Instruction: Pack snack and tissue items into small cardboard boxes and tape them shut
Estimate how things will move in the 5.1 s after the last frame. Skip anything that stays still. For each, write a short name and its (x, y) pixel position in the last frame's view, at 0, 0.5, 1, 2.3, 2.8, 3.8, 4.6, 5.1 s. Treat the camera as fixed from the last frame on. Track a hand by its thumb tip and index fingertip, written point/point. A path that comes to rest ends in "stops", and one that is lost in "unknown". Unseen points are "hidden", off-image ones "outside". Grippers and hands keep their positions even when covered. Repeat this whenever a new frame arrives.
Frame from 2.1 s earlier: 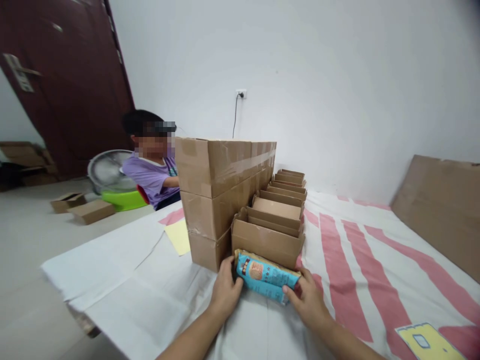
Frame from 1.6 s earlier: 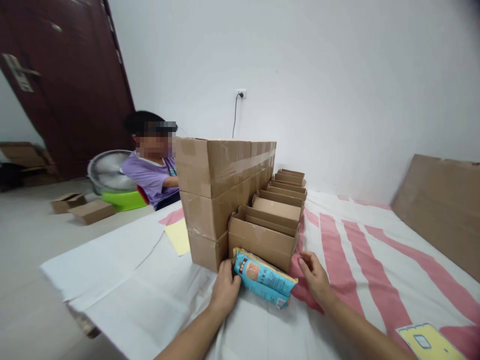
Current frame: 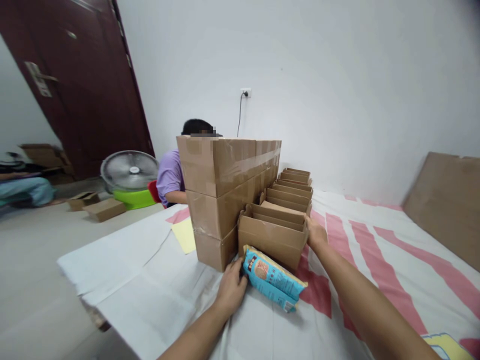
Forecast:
blue snack packet: (273, 280) (272, 279) (273, 280) (264, 267) (260, 263) stops
yellow sticker sheet: (449, 348) (449, 348) (449, 348) (449, 348) (449, 348) outside outside outside
small blue-bordered white label: (439, 352) (439, 352) (439, 352) (439, 352) (439, 352) hidden outside (432, 357)
left hand: (242, 276)/(245, 257) (244, 280)/(247, 261) (246, 282)/(247, 260) (245, 268)/(236, 252) (251, 271)/(252, 256) (254, 270)/(252, 254) (255, 274)/(254, 258) (251, 274)/(251, 255)
right hand: (305, 227)/(301, 216) (302, 266)/(298, 243) (288, 267)/(297, 232) (283, 299)/(285, 274) (301, 254)/(300, 252) (431, 347)/(419, 340) outside outside

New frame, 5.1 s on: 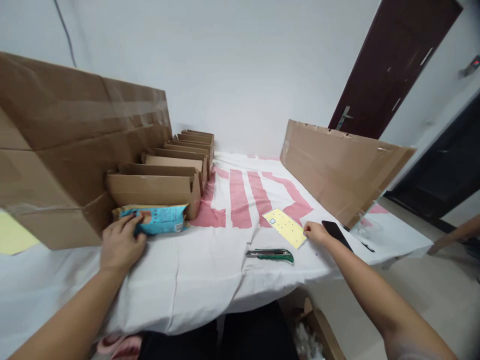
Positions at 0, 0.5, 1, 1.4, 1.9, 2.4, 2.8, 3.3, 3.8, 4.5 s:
yellow sticker sheet: (286, 227) (267, 219) (260, 216) (260, 216) (260, 216) (260, 216) (260, 216) (260, 216) (260, 216) (267, 214)
small blue-bordered white label: (272, 221) (257, 210) (257, 211) (257, 211) (263, 217) (266, 224) (266, 225) hidden hidden hidden
small blue-bordered white label: hidden (287, 229) (268, 229) stops
right hand: (301, 230)/(302, 229) (282, 222)/(283, 221) (264, 226)/(266, 223) (259, 211)/(261, 209) (259, 214)/(261, 213) (268, 221)/(267, 220) (268, 225)/(265, 223) (269, 227)/(265, 230) (267, 224)/(263, 222) (262, 222)/(260, 221)

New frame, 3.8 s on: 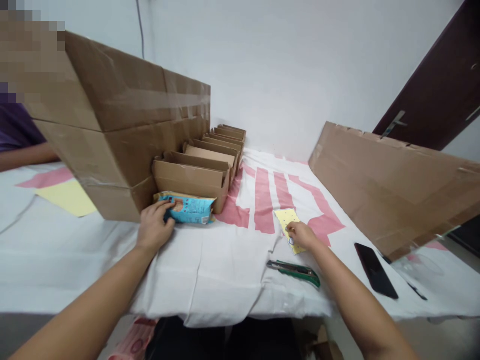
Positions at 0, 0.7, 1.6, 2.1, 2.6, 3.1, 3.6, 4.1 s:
small blue-bordered white label: hidden hidden (281, 233) (291, 236) stops
left hand: (171, 215)/(175, 204) (172, 215)/(171, 205) (281, 236)/(277, 235) (275, 241)/(276, 240) (273, 244)/(276, 244) stops

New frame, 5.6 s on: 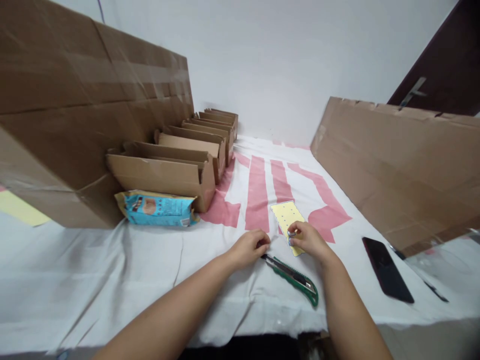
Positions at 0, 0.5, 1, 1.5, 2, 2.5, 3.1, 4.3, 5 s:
right hand: (294, 240)/(290, 233) (298, 236)/(297, 234) (292, 228)/(293, 227) (293, 231)/(288, 227) (291, 234)/(285, 229) (293, 233)/(290, 228) (295, 229)/(291, 225) (292, 228)/(291, 225) (290, 226)/(291, 226)

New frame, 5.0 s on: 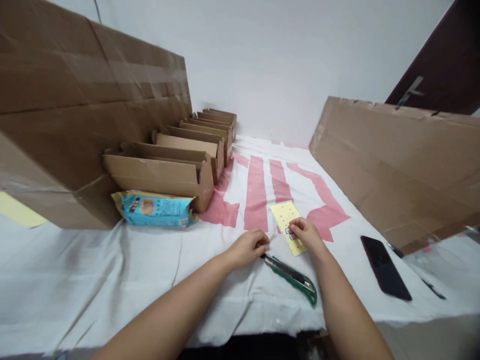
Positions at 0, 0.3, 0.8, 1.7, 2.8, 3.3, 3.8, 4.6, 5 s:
yellow sticker sheet: (289, 225) (289, 225) (289, 225) (289, 225) (289, 225) (293, 228) (294, 228) (300, 232) (302, 234)
left hand: (265, 248)/(269, 247) (265, 248)/(269, 248) (265, 248)/(269, 248) (280, 245)/(284, 243) (289, 256)/(290, 243) (289, 253)/(291, 243) stops
right hand: (288, 226)/(290, 225) (288, 224)/(290, 226) (286, 224)/(289, 229) (288, 220)/(289, 229) (285, 222)/(287, 231) (299, 217)/(299, 225) (293, 219)/(291, 228) (296, 218)/(295, 227) (297, 217)/(296, 226)

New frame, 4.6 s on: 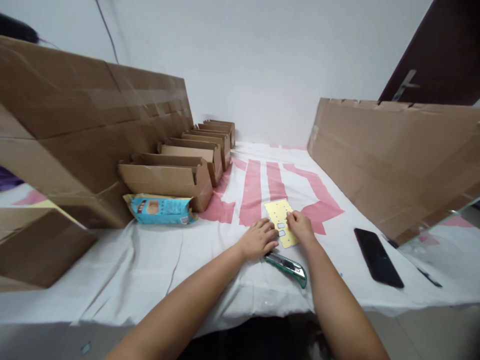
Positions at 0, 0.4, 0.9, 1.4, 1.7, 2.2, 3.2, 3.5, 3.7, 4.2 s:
yellow sticker sheet: (283, 222) (281, 222) (252, 237) stops
closed small cardboard box: (41, 248) (41, 248) (41, 248) outside outside (37, 260) (117, 283) (108, 291) (88, 301) (52, 322)
green utility knife: (287, 267) (287, 267) (287, 267) (287, 267) (287, 267) (287, 267) (287, 267) (287, 267) (287, 267) (262, 232)
left hand: (277, 245)/(280, 235) (278, 244)/(280, 232) (262, 222)/(262, 220) outside/(13, 192) outside (63, 220)/(54, 213) (193, 248)/(195, 228) (200, 249)/(197, 227) (202, 250)/(195, 232) (204, 252)/(196, 230)
right hand: (286, 212)/(286, 222) (287, 211)/(287, 220) (290, 213)/(289, 221) (286, 215)/(287, 222) (285, 215)/(287, 222) (285, 215)/(286, 223) (285, 215)/(285, 223) (284, 218)/(284, 221) (278, 230)/(278, 231) (267, 238)/(258, 228)

